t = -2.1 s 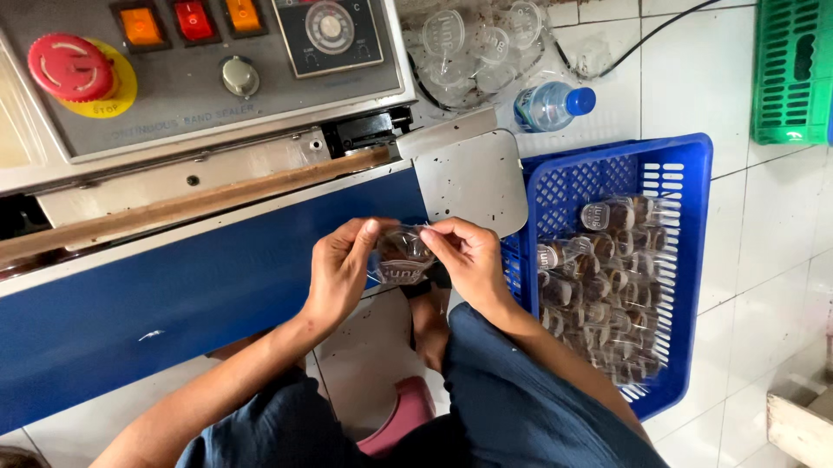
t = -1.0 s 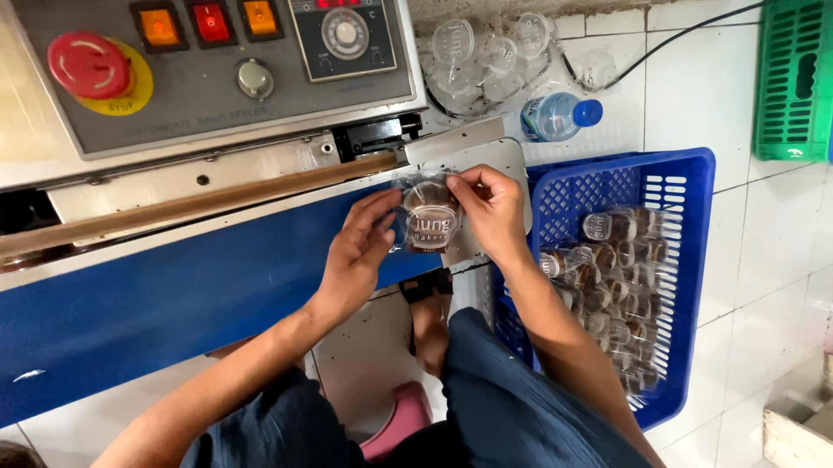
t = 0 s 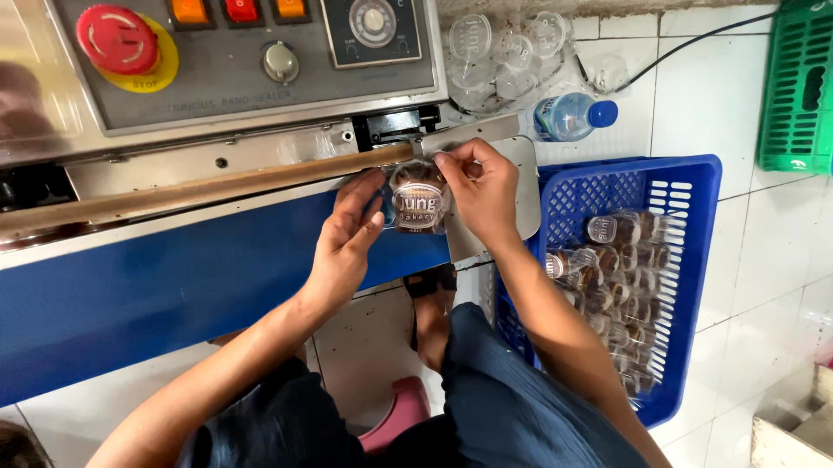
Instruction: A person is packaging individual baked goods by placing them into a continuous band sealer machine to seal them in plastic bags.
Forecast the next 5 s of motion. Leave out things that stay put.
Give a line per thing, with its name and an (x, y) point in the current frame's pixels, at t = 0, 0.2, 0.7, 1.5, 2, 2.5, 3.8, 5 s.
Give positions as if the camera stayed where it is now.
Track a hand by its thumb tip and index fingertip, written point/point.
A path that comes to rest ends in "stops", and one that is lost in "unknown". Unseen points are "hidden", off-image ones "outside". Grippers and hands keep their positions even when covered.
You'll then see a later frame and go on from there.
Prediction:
bagged chocolate pastry: (418, 199) (404, 199) (362, 214) (362, 214) (362, 214) (362, 214) (362, 214) hidden
bagged chocolate sprinkle pastry: hidden hidden hidden hidden (487, 258) (448, 243) (456, 210) (421, 197)
left hand: (380, 215)/(380, 174) (366, 217)/(364, 177) (320, 237)/(321, 196) (326, 290)/(342, 281) (462, 316)/(461, 237) (441, 266)/(436, 212) (417, 178)/(411, 215) (368, 175)/(386, 213)
right hand: (441, 156)/(447, 160) (430, 155)/(432, 160) (540, 179)/(534, 178) (643, 235)/(651, 239) (493, 278)/(506, 283) (451, 244)/(454, 229) (484, 177)/(486, 180) (438, 153)/(443, 159)

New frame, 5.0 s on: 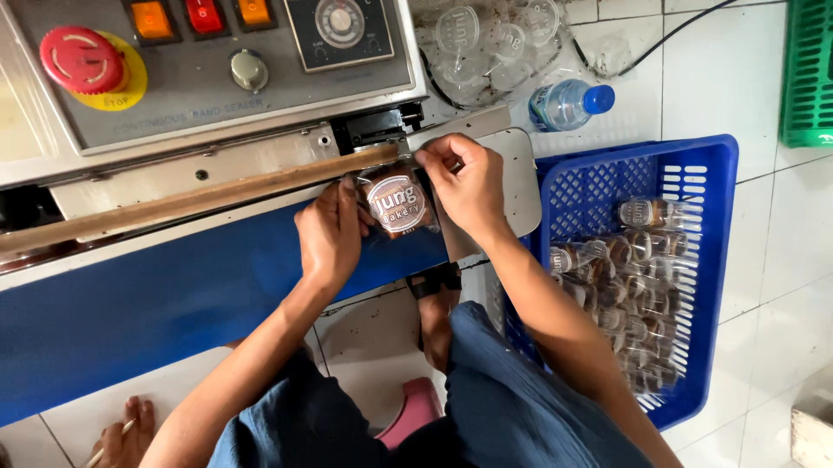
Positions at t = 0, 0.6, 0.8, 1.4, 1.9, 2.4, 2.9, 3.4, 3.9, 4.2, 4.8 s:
bagged chocolate sprinkle pastry: (396, 202) (372, 216) (372, 216) (372, 216) (372, 216) (372, 216) (372, 216) (372, 216) (372, 216) (372, 216) hidden
bagged chocolate-topped golden pastry: (648, 213) (648, 213) (669, 214) (652, 210) (429, 260) (427, 243) (432, 237) (429, 200) (406, 193) (391, 195) (309, 230)
left hand: (347, 182)/(369, 219) (296, 229)/(314, 246) (317, 249)/(326, 277) (402, 302)/(410, 272) (434, 303)/(424, 261) (421, 251)/(419, 216) (407, 216)/(405, 240) (393, 169)/(405, 221) (372, 171)/(393, 224) (359, 179)/(377, 228) (292, 291)/(308, 305)
right hand: (419, 154)/(424, 160) (591, 199)/(593, 206) (655, 225)/(669, 222) (675, 240)/(683, 243) (484, 250)/(489, 215) (448, 233)/(456, 221) (467, 209)/(463, 214) (468, 157)/(467, 169) (440, 143)/(441, 152) (421, 143)/(426, 151) (666, 210)/(676, 211)

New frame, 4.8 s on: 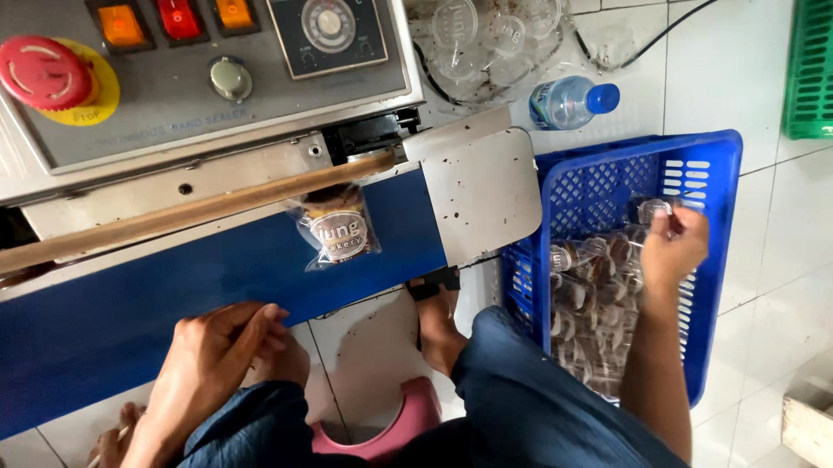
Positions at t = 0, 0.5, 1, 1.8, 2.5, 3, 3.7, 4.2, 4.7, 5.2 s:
bagged brown pastry: hidden hidden hidden (368, 278) (387, 240) (399, 241) (405, 206) (412, 224) (420, 207) (415, 206)
bagged golden-brown pastry: hidden hidden hidden (428, 260) (433, 278) (436, 276) (469, 222) (475, 243) (483, 220) (480, 214)
left hand: (271, 308)/(289, 319) (305, 313)/(311, 334) (296, 316)/(307, 323) (398, 310)/(375, 257) (359, 254)/(367, 213) (370, 223)/(373, 225) (364, 189)/(374, 191) (380, 197)/(384, 200) (376, 180)/(394, 189) (368, 183)/(382, 181)
right hand: (663, 210)/(673, 211) (661, 241)/(689, 241) (662, 239)/(664, 236) (455, 233)/(449, 248) (414, 217)/(412, 226) (424, 217)/(420, 216) (444, 165)/(442, 167) (457, 189)/(452, 191) (461, 168)/(458, 171) (454, 159)/(450, 159)

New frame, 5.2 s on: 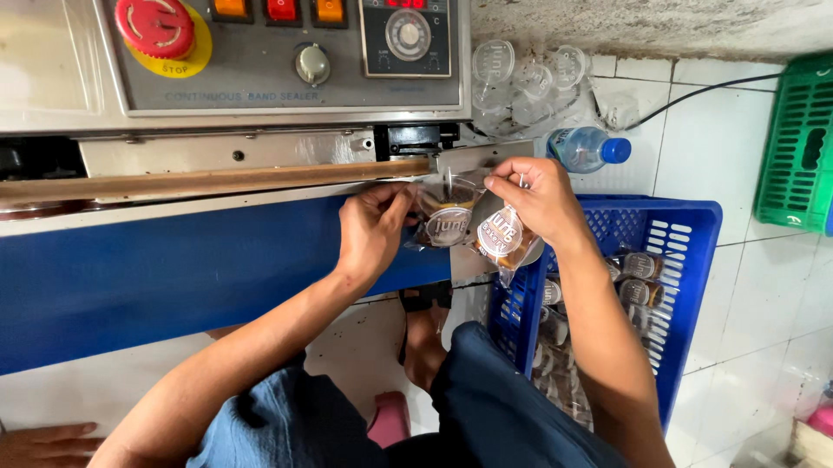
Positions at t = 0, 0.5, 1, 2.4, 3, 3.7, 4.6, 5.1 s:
bagged brown pastry: (448, 218) (448, 226) (469, 219) (395, 210) (388, 236) (430, 236) (430, 204) (394, 215)
bagged golden-brown pastry: (505, 237) (508, 244) (509, 252) (469, 232) (468, 274) (487, 273) (494, 234) (460, 233)
left hand: (412, 189)/(423, 190) (422, 197)/(428, 197) (431, 194)/(434, 200) (373, 190)/(377, 188) (395, 224)/(386, 214) (397, 218)/(402, 215) (402, 187)/(409, 188) (368, 191)/(373, 192)
right hand: (490, 183)/(486, 182) (497, 192)/(496, 194) (500, 195)/(496, 199) (455, 181)/(447, 181) (459, 226)/(452, 228) (478, 225)/(473, 227) (485, 186)/(482, 185) (449, 180)/(447, 181)

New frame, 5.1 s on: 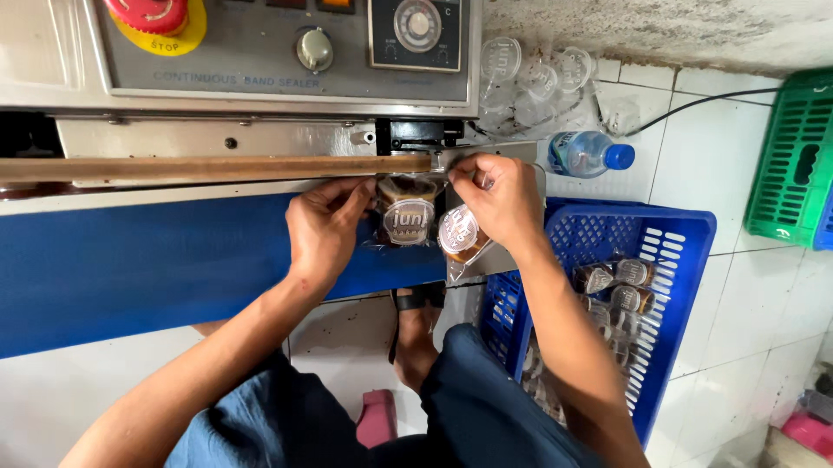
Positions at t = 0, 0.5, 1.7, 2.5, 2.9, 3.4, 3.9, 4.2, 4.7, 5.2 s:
bagged brown pastry: (407, 213) outside stops
bagged golden-brown pastry: (462, 233) (498, 276) (433, 266) (438, 279) (443, 292) (434, 296) (436, 293) (432, 282) (422, 284) (419, 297)
left hand: (370, 184)/(374, 185) (304, 278)/(299, 262) (407, 278)/(422, 248) (410, 273)/(420, 268) (439, 294)/(425, 282) (415, 307)/(414, 292) (420, 291)/(404, 286) (419, 271)/(405, 272) (422, 276)/(411, 259) (413, 311)/(415, 283)
right hand: (454, 177)/(451, 178) (498, 218)/(495, 218) (459, 251)/(467, 234) (474, 241)/(461, 243) (476, 245)/(465, 249) (474, 252)/(465, 258) (478, 248)/(466, 253) (481, 239)/(472, 238) (469, 239)/(467, 243) (462, 245)/(458, 248)

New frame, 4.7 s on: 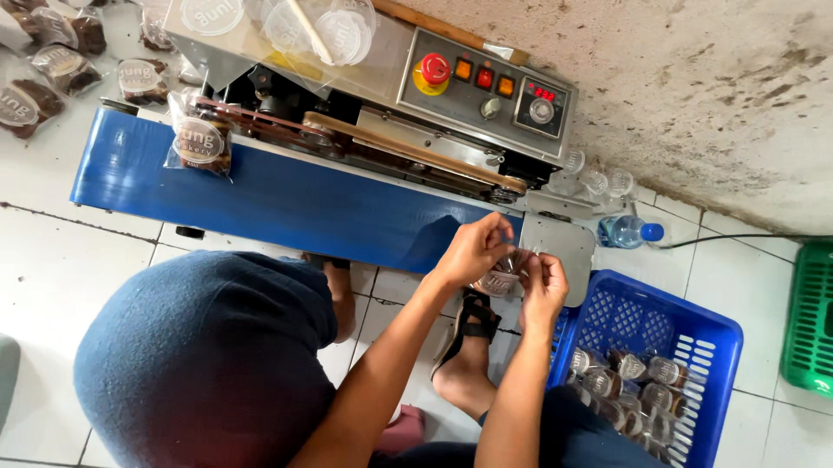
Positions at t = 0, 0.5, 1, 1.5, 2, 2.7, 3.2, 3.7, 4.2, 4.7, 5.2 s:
bagged golden-brown pastry: (500, 274) (498, 278) (501, 279) (508, 278) (511, 269) (516, 249) (524, 246) (527, 241) (532, 239) (529, 240) (527, 235)
left hand: (510, 252)/(507, 237) (503, 267)/(508, 250) (487, 261)/(479, 258) (496, 264)/(492, 260) (505, 254)/(506, 241) (511, 226)/(510, 223) (510, 216)/(513, 219) (516, 210)/(516, 210) (524, 207)/(524, 206) (517, 208)/(518, 208) (512, 203)/(513, 205)
right hand: (535, 259)/(533, 262) (531, 259)/(528, 260) (529, 264)/(527, 265) (535, 258)/(533, 264) (543, 252)/(538, 254) (545, 230)/(541, 230) (553, 229)/(551, 233) (556, 224)/(555, 229) (558, 219)/(556, 226) (556, 223)/(555, 228) (554, 214)/(553, 219)

